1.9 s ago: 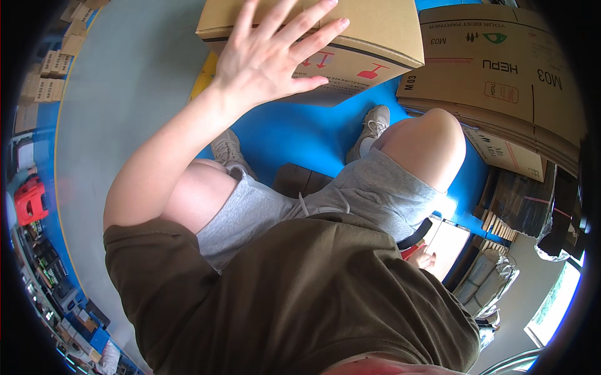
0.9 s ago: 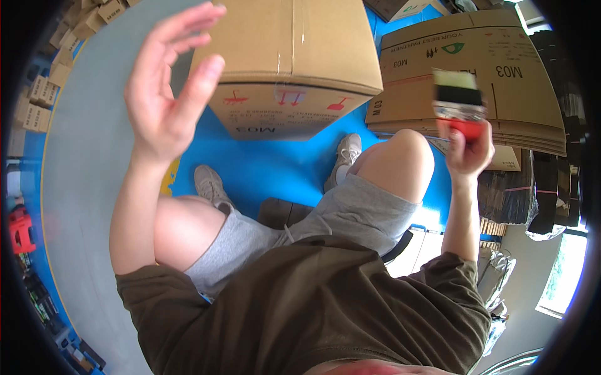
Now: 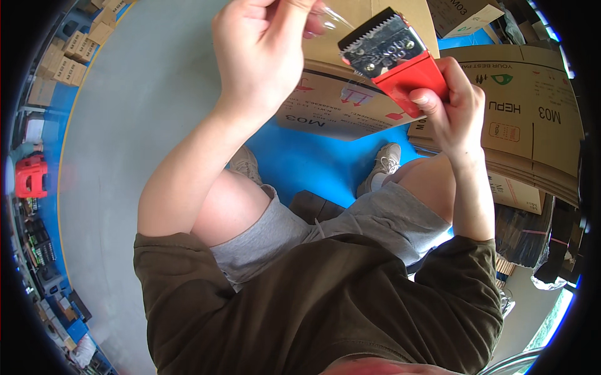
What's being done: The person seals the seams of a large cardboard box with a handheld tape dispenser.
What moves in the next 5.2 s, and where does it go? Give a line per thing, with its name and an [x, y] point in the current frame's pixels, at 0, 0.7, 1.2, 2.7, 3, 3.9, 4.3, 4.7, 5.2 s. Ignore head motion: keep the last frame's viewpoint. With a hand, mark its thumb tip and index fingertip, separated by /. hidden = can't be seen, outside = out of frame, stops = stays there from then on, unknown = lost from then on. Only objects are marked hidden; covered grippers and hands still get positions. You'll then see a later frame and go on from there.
large M03 cardboard box: [338, 61] [338, 61] [338, 61] [358, 52] [355, 51] [376, 51] [416, 54] [392, 50] [405, 49]
red handheld tape dispenser: [394, 61] [465, 139] [474, 134] [450, 88] [452, 86] [448, 89] [450, 95] [449, 100] [469, 106]
left hand: outside [204, 68]/[206, 55] [208, 64]/[215, 51] [244, 14]/[253, 9] [257, 18]/[262, 16] [259, 18]/[256, 8] [310, 51]/[302, 5] [441, 91]/[440, 50] [418, 96]/[430, 54]
right hand: [400, 99]/[420, 73] [458, 165]/[477, 157] [467, 149]/[480, 148] [448, 114]/[454, 101] [448, 114]/[452, 101] [442, 112]/[446, 99] [441, 117]/[447, 100] [441, 120]/[449, 105] [456, 118]/[469, 111]

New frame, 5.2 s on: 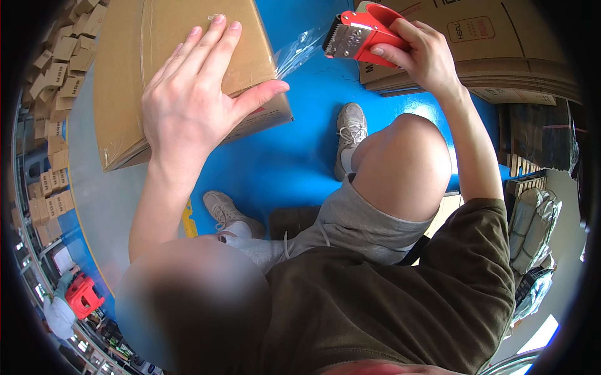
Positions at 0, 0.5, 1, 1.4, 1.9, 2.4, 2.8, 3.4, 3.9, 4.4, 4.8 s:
large M03 cardboard box: [183, 75] [193, 77] [191, 79] [187, 80] [194, 84] [201, 90] [211, 83] [189, 89] [198, 84] [201, 80] [194, 75]
red handheld tape dispenser: [364, 36] [313, 35] [438, 78] [437, 228] [400, 278] stops
left hand: [272, 84]/[241, 25] [289, 66]/[259, 17] [294, 56]/[248, 27] [282, 47]/[250, 32] [252, 10]/[231, 17] [95, 149]/[112, 118] [101, 146]/[121, 118] [112, 153]/[94, 128] [121, 153]/[113, 126] [187, 143]/[157, 102] [193, 142]/[171, 101]
right hand: [374, 54]/[391, 32] [366, 51]/[383, 45] [441, 69]/[452, 77] [433, 228]/[438, 233] [450, 100]/[445, 70] [259, 30]/[288, 15] [283, 4]/[270, 18] outside [234, 38]/[276, 2] outside/[267, 7] [285, 42]/[291, 37]

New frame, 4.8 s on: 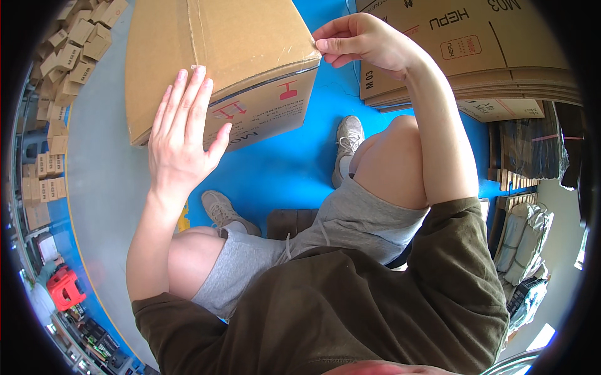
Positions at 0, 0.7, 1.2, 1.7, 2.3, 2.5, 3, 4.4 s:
large M03 cardboard box: [221, 67] [137, 131] [66, 217] [100, 193] [126, 173] [131, 175] [137, 169] hidden
left hand: [218, 122]/[211, 77] [230, 117]/[232, 74] [142, 112]/[137, 90] [157, 111]/[140, 89] [170, 124]/[154, 94] [179, 122]/[157, 89] [193, 107]/[166, 77] [142, 107]/[159, 89]
right hand: [314, 45]/[314, 44] [313, 34]/[321, 54] [297, 35]/[313, 29] [271, 43]/outside [229, 105]/[205, 46] [228, 105]/[205, 56] [266, 78]/[276, 19] outside/[265, 16]

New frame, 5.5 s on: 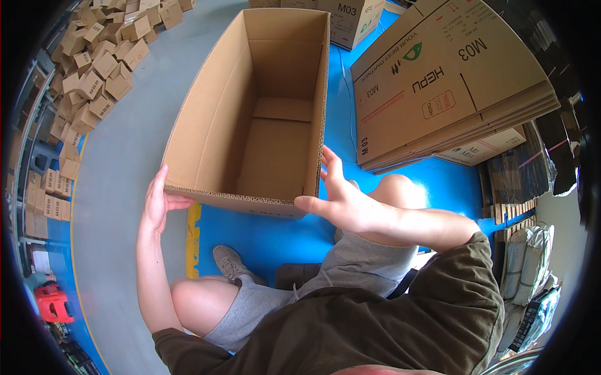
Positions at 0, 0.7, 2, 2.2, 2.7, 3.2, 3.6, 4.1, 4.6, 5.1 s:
large M03 cardboard box: [258, 117] [278, 55] [301, 42] stops
large M03 cardboard box: [437, 75] [437, 75] [443, 82] [442, 76] [424, 62] [442, 62] [432, 50] [214, 85] [92, 179] [115, 203]
left hand: [164, 164]/[180, 169] [189, 156]/[197, 153] [210, 184]/[213, 175] [207, 185]/[209, 177] [210, 186]/[211, 176] [205, 187]/[205, 176] [189, 142]/[174, 127] [73, 201]/[76, 184] unknown
right hand: [307, 192]/[313, 146] [287, 100]/[275, 87] [457, 94]/[483, 117] [462, 95]/[483, 114] [450, 77]/[454, 79] [525, 104]/[522, 96] unknown

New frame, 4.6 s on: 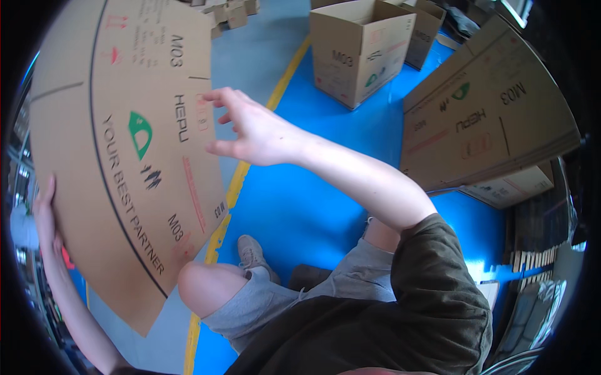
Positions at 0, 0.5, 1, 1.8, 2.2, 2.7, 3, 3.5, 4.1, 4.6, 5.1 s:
large M03 cardboard box: [136, 145] [151, 174] [260, 217] [281, 153] [248, 133] [236, 139] [234, 144] [245, 155] [258, 169] [292, 169] [292, 178]
left hand: [50, 174]/[60, 171] [89, 77]/[91, 83] [209, 67]/[206, 69] [194, 95]/[196, 94] [112, 149]/[118, 127] [130, 162]/[124, 139] [143, 158]/[143, 135] [152, 152]/[160, 133] [168, 171]/[143, 158] [251, 168]/[209, 162] [268, 133]/[243, 132]
right hand: [211, 148]/[210, 97] [211, 143]/[225, 106] [212, 115]/[236, 100] [295, 73]/[283, 58] [386, 37]/[374, 24] [329, 43]/[325, 38] [312, 49]/[294, 29] [296, 49]/[284, 32] [302, 46]/[290, 37] [306, 41]/[293, 36] unknown

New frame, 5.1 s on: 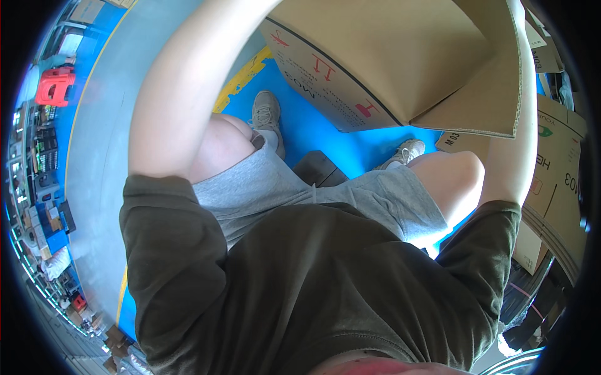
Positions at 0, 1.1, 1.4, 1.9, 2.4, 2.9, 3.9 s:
large M03 cardboard box: [394, 56] outside outside outside [370, 31] [403, 29] [356, 13]
left hand: outside [248, 84]/[251, 62] [157, 57]/[164, 38] [94, 109]/[101, 86] [128, 93]/[145, 73] [146, 80]/[169, 64] [137, 69]/[172, 37]

